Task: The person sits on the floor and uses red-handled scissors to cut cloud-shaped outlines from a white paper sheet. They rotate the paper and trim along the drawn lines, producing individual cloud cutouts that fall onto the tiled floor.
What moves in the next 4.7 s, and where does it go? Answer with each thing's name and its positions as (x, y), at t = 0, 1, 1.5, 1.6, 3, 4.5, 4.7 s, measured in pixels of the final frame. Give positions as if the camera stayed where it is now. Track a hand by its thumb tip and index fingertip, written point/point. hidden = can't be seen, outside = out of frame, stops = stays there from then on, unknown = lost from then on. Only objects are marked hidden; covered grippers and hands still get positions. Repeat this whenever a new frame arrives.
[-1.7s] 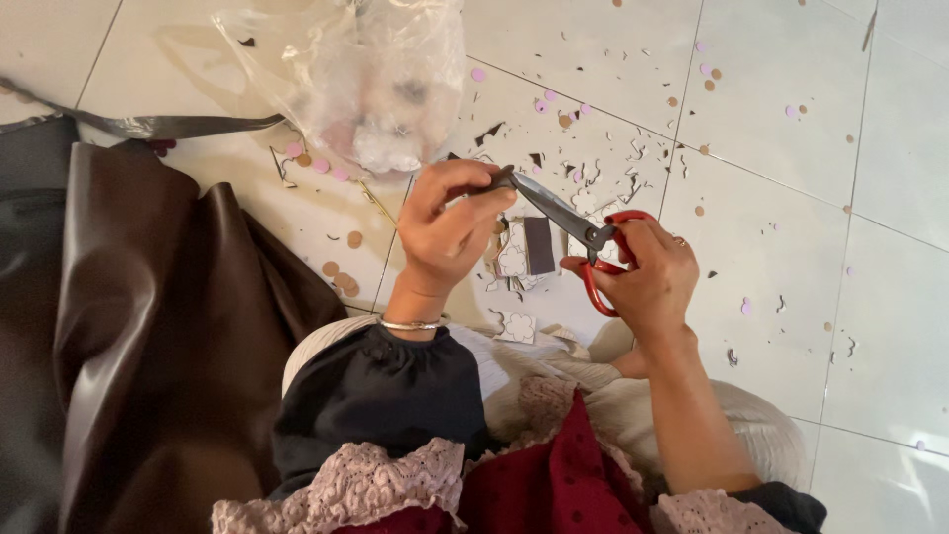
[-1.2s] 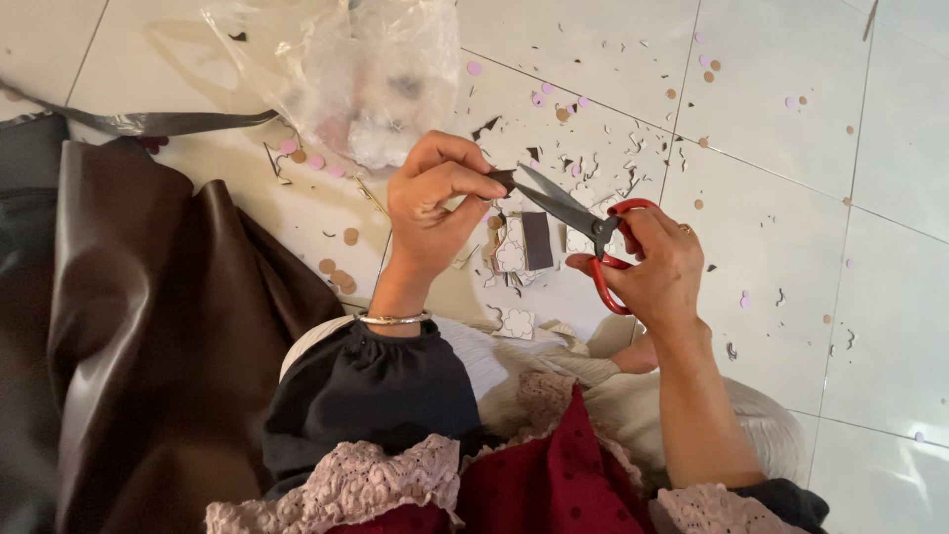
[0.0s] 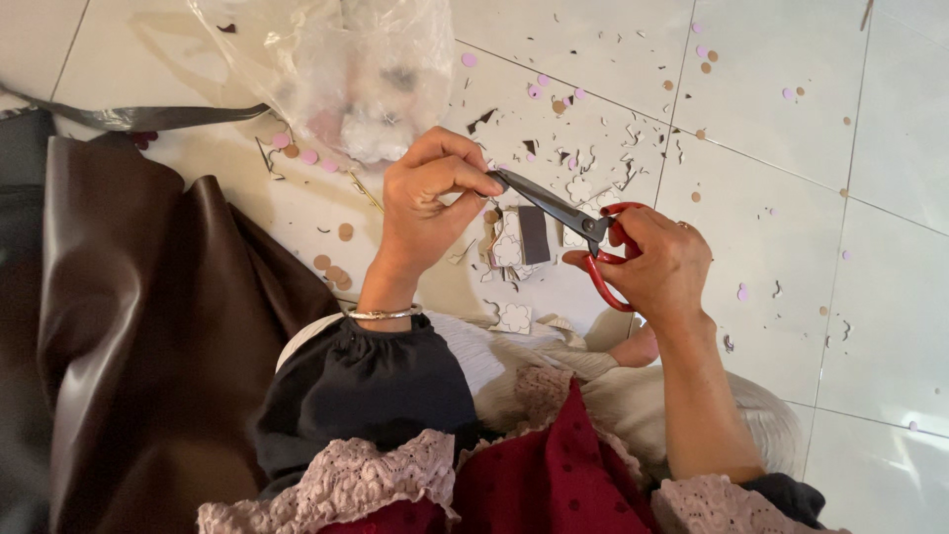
red-handled scissors: (590, 228) (767, 262) outside outside outside outside outside
white cloud-shaped cutout: (497, 181) (610, 287) outside outside outside hidden hidden
left hand: (487, 189)/(493, 184) (598, 277)/(596, 269) outside outside outside unknown
right hand: (565, 257)/(622, 243) (639, 313)/(685, 306) outside outside outside outside outside

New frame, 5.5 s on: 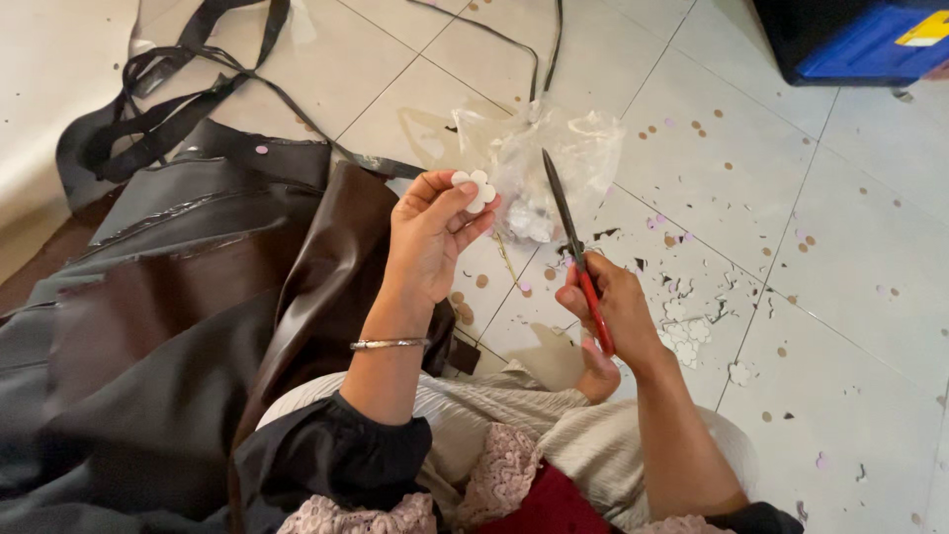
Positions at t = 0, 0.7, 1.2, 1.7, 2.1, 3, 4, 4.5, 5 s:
red-handled scissors: (578, 254) (686, 245) (669, 228) (648, 240) (650, 241) (665, 240) (534, 288) (541, 290) (543, 291)
white cloud-shaped cutout: (474, 190) (567, 239) (568, 256) (549, 272) (558, 284) (563, 262) (458, 183) (473, 186) (478, 188)
left hand: (466, 186)/(459, 181) (552, 254)/(554, 217) (541, 257)/(549, 238) (549, 259)/(547, 258) (553, 272)/(561, 268) (543, 257)/(554, 249) (459, 199)/(453, 194) (473, 202)/(469, 194) (478, 206)/(475, 191)
right hand: (554, 286)/(573, 289) (601, 273)/(626, 270) (590, 260)/(619, 257) (573, 274)/(601, 271) (576, 275)/(604, 270) (581, 270)/(612, 266) (507, 331)/(540, 316) (514, 334)/(547, 318) (517, 330)/(552, 320)

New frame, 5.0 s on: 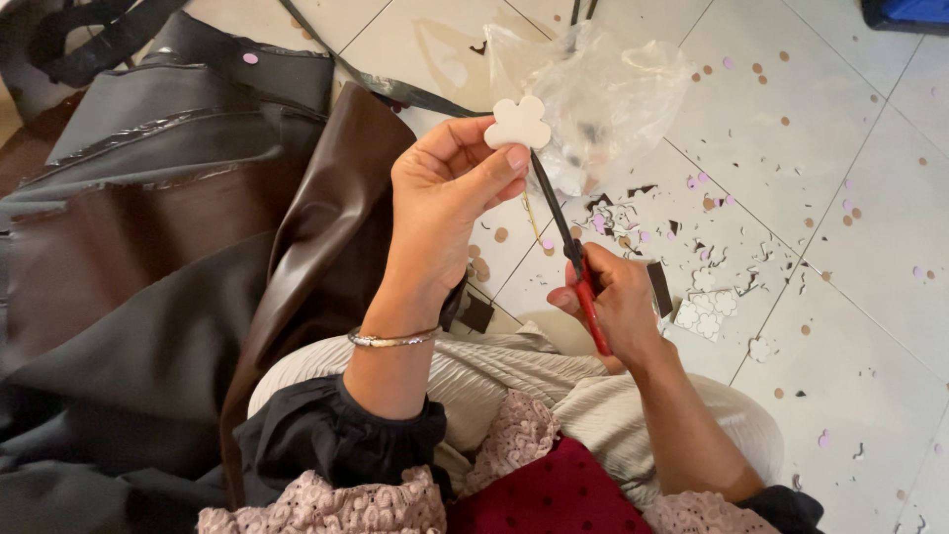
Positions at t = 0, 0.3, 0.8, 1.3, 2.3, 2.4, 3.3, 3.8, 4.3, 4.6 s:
red-handled scissors: (574, 254) (575, 252) (579, 250) (589, 249) (599, 249) (599, 250) (633, 228) (694, 207) (677, 196) (680, 194)
white cloud-shaped cutout: (517, 125) (518, 130) (517, 132) (522, 137) (526, 143) (527, 144) (530, 151) (584, 217) (580, 213) (537, 251)
left hand: (516, 148)/(511, 128) (517, 153)/(513, 129) (516, 155)/(511, 134) (516, 160)/(515, 135) (515, 164)/(517, 135) (516, 165)/(518, 136) (516, 168)/(523, 137) (561, 212)/(569, 195) (571, 210)/(569, 215) (538, 249)/(530, 247)
right hand: (540, 297)/(579, 287) (545, 295)/(587, 288) (549, 293)/(599, 283) (563, 300)/(599, 275) (574, 294)/(605, 282) (574, 296)/(605, 283) (585, 268)/(605, 247) (608, 231)/(642, 231) (600, 222)/(632, 228) (616, 212)/(645, 220)

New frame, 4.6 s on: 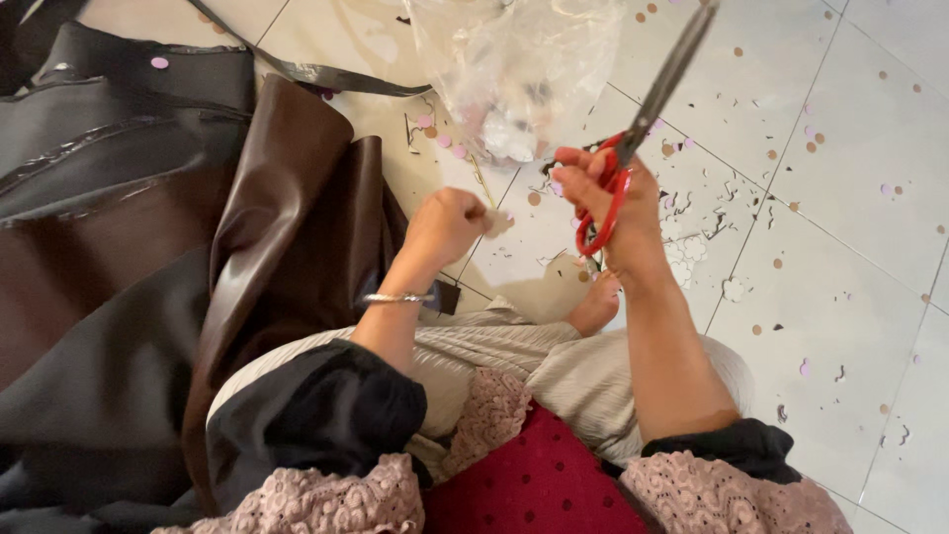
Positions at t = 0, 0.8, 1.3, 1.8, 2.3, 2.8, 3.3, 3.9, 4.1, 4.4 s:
red-handled scissors: (626, 145) (732, 115) (645, 176) (605, 192) (613, 147) (669, 118) (611, 136) (495, 193) (487, 202) (487, 202)
white cloud-shaped cutout: (497, 223) (490, 259) stops
paper piece with cloud outlines and a dark back: hidden (628, 243) (628, 243) (624, 226) (619, 205) (613, 177) (557, 210) (368, 91) (356, 90) (367, 96)
clear plastic bag: (515, 71) (515, 71) (483, 88) (493, 69) (486, 48) stops
left hand: (496, 221)/(488, 220) (464, 189)/(486, 135) (466, 217)/(472, 172) (493, 201)/(490, 163) (622, 297)/(638, 274) (667, 499)/(716, 417) (533, 229)/(516, 166) (408, 113)/(395, 95) (410, 112)/(386, 91) (432, 121)/(399, 99)
right hand: (564, 174)/(594, 178) (653, 135)/(683, 141) (622, 200)/(643, 196) (594, 198)/(610, 205) (591, 157)/(596, 162) (635, 130)/(633, 139) (557, 166)/(555, 175) (473, 228)/(484, 221) (465, 238)/(484, 231) (465, 235)/(481, 233)

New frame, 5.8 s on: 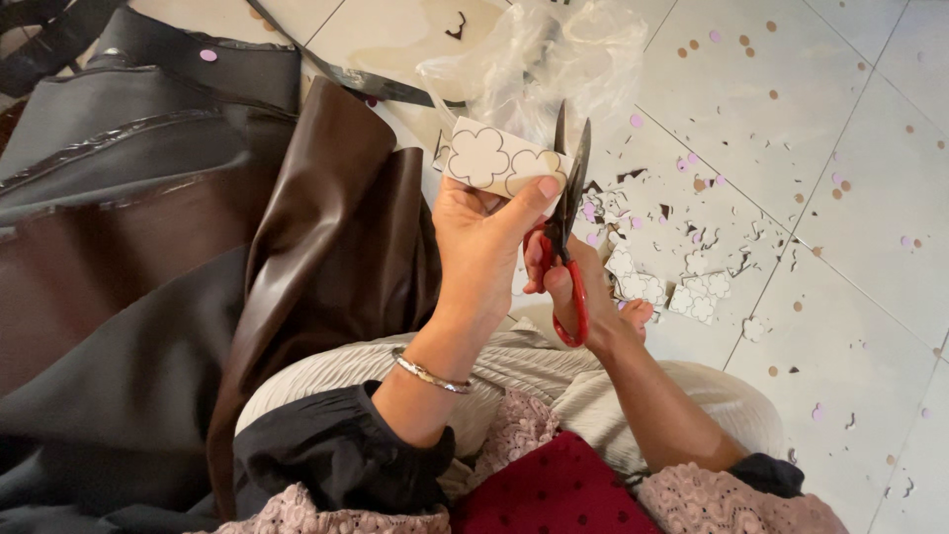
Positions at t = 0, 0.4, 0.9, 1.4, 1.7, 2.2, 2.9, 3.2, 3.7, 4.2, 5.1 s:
red-handled scissors: (560, 237) (564, 237) (567, 240) (573, 244) (572, 240) (577, 247) (579, 247) (568, 239) (580, 249) (587, 245) (582, 236)
paper piece with cloud outlines and a dark back: (504, 163) (506, 165) (513, 171) (524, 176) (518, 168) (503, 161) (502, 164) (502, 149) (506, 163) (499, 172) (497, 150)
left hand: (551, 180)/(522, 164) (552, 184)/(524, 168) (558, 189)/(532, 172) (568, 191)/(543, 176) (563, 186)/(538, 169) (549, 193)/(518, 146) (546, 197)/(514, 131) (550, 187)/(514, 136) (554, 201)/(522, 130) (546, 212)/(516, 132) (535, 176)/(518, 155)
right hand: (552, 270)/(536, 262) (564, 282)/(541, 264) (574, 286)/(549, 268) (580, 289)/(544, 271) (582, 284)/(549, 268) (578, 283)/(577, 268) (598, 286)/(577, 276) (586, 283)/(565, 271) (590, 292)/(575, 266) (583, 282)/(599, 264) (584, 280)/(588, 266)

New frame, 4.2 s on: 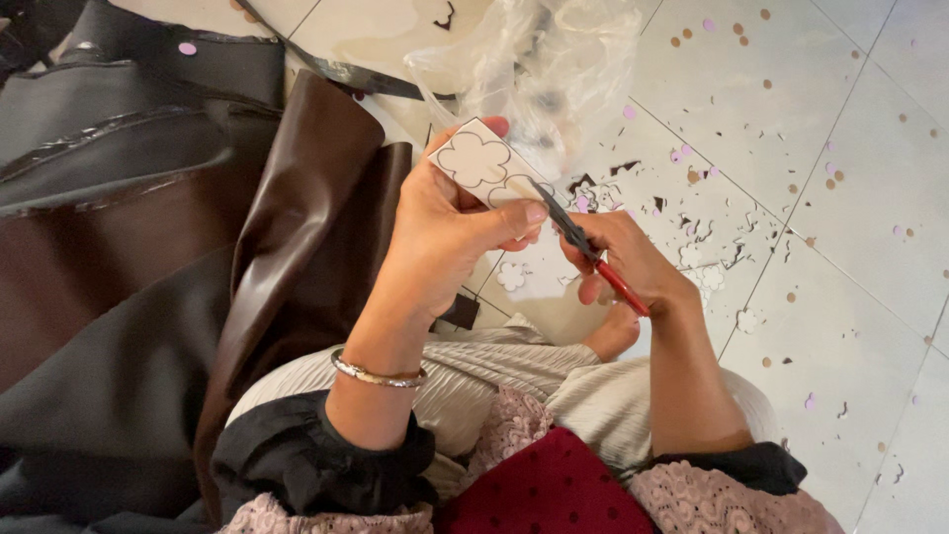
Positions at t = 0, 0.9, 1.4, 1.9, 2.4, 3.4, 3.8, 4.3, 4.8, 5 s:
red-handled scissors: (580, 240) (574, 232) (561, 232) (562, 237) (562, 252) (586, 247) (605, 239) (601, 244) (611, 243) (617, 245)
paper piece with cloud outlines and a dark back: (488, 169) (485, 146) (485, 159) (491, 181) (498, 194) (511, 196) (518, 188) (524, 195) (533, 200) (531, 192)
left hand: (537, 211)/(504, 128) (524, 173)/(507, 152) (530, 169)/(514, 162) (536, 180)/(527, 169) (540, 188)/(540, 193) (550, 197)/(536, 195) (563, 197)/(558, 190) (570, 203)/(548, 200) (581, 214)/(565, 207) (580, 216)/(575, 205)
right hand: (575, 279)/(592, 259) (577, 278)/(581, 262) (582, 280)/(563, 278) (579, 287)/(562, 280) (568, 288)/(542, 276) (612, 293)/(585, 281) (639, 289)/(619, 273) (632, 299)/(590, 272) (643, 299)/(603, 277) (662, 300)/(624, 279)

